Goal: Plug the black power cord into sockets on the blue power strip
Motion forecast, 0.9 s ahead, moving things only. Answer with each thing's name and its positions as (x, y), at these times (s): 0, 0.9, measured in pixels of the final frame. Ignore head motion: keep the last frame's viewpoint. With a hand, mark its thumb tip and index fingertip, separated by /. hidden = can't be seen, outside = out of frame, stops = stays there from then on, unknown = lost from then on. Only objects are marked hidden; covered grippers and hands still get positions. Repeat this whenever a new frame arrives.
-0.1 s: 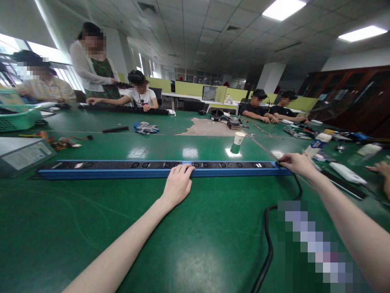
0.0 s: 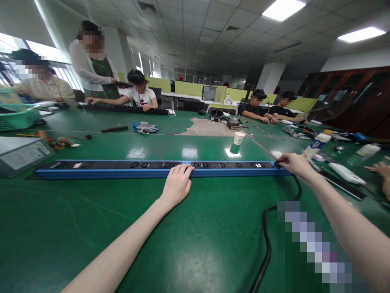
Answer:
black power cord: (266, 211) (259, 203)
right hand: (281, 163)/(281, 161) (289, 149)/(290, 147)

